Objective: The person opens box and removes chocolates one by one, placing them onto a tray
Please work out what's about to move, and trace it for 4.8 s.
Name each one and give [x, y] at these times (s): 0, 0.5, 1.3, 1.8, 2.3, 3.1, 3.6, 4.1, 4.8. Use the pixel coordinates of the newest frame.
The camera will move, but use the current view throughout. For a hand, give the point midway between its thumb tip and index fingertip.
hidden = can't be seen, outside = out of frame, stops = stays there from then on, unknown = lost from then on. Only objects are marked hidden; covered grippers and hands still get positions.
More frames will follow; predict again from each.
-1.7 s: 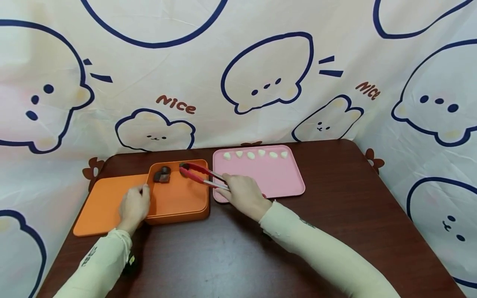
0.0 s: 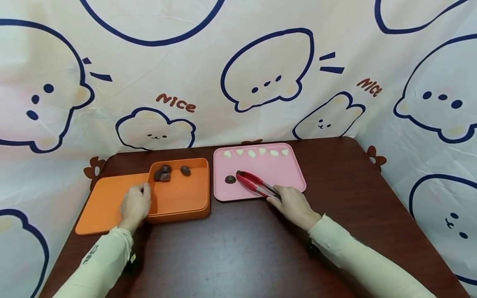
rounded dark chocolate: [239, 173] [243, 173] [240, 180] [239, 180] [242, 173] [242, 176] [241, 177] [241, 179] [243, 182]

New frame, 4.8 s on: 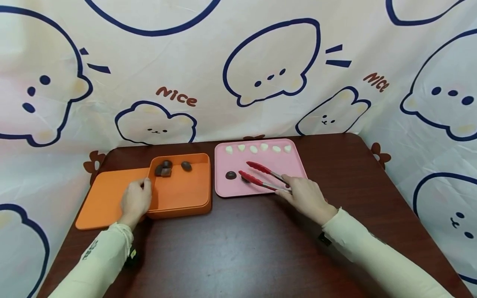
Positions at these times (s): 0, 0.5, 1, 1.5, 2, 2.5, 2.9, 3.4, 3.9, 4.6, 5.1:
red kitchen tongs: [268, 178] [267, 186] [264, 183] [265, 173] [265, 180] [263, 180] [266, 178] [263, 180] [237, 176] [206, 172] [199, 174]
rounded dark chocolate: [245, 179] [247, 177] [242, 177] [242, 172] [241, 171] [239, 171] [240, 178] stops
right hand: [274, 190] [275, 192] [270, 194] [272, 185] [273, 187] [270, 190] [272, 191] [268, 191] [242, 184] [212, 181] [203, 181]

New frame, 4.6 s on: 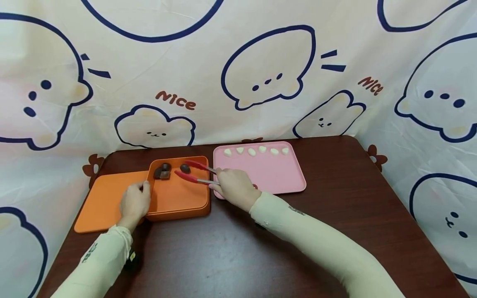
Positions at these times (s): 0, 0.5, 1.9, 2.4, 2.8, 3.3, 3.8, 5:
red kitchen tongs: [204, 175] [198, 176] [203, 172] [220, 170] [237, 170] [254, 171] [267, 176] [275, 181]
oval dark chocolate: [185, 169] [185, 169] [184, 166] [198, 161] [215, 160] [232, 161] [246, 169] [251, 178]
right hand: [210, 183] [201, 183] [209, 180] [227, 181] [243, 183] [259, 184] [273, 191] [280, 195]

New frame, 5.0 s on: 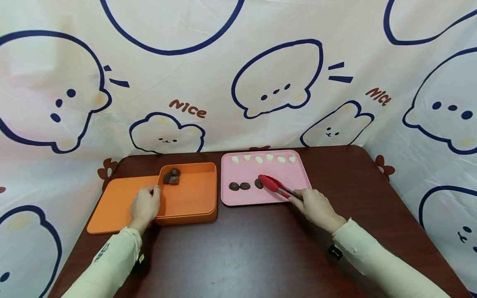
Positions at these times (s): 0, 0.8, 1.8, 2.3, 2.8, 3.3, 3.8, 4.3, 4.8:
red kitchen tongs: [282, 188] [270, 182] [241, 178] [218, 182] [198, 186] [194, 184] [192, 184] [194, 186] [196, 186]
right hand: [287, 202] [273, 194] [246, 190] [226, 194] [207, 195] [201, 193] [198, 193] [198, 192] [203, 194]

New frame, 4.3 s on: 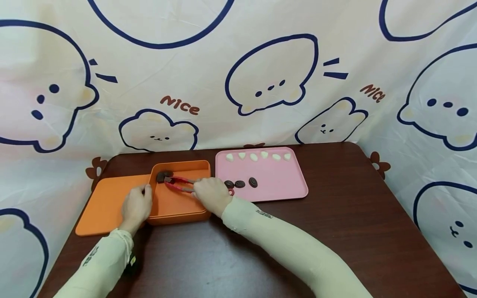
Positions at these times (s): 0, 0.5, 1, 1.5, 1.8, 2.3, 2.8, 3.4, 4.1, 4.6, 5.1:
red kitchen tongs: [187, 185] [189, 185] [198, 184] [212, 183] [225, 183] [243, 184] [256, 186] [272, 188] [282, 190] stops
square dark chocolate: [168, 180] [167, 178] [175, 174] [189, 173] [202, 173] [222, 172] [234, 173] [251, 174] [262, 179] stops
right hand: [192, 192] [196, 193] [206, 192] [220, 192] [233, 192] [251, 196] [264, 200] [282, 203] [291, 204] [292, 203] [293, 200]

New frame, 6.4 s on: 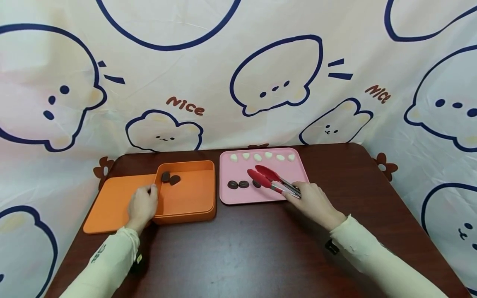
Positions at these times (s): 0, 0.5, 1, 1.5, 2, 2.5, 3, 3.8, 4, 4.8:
red kitchen tongs: [276, 182] [253, 183] [233, 184] [219, 180] [209, 182] [199, 180] [197, 179] [196, 182] [198, 181] [208, 184]
right hand: [282, 194] [258, 194] [240, 193] [226, 193] [215, 190] [207, 188] [202, 186] [204, 188] [206, 187] [219, 192]

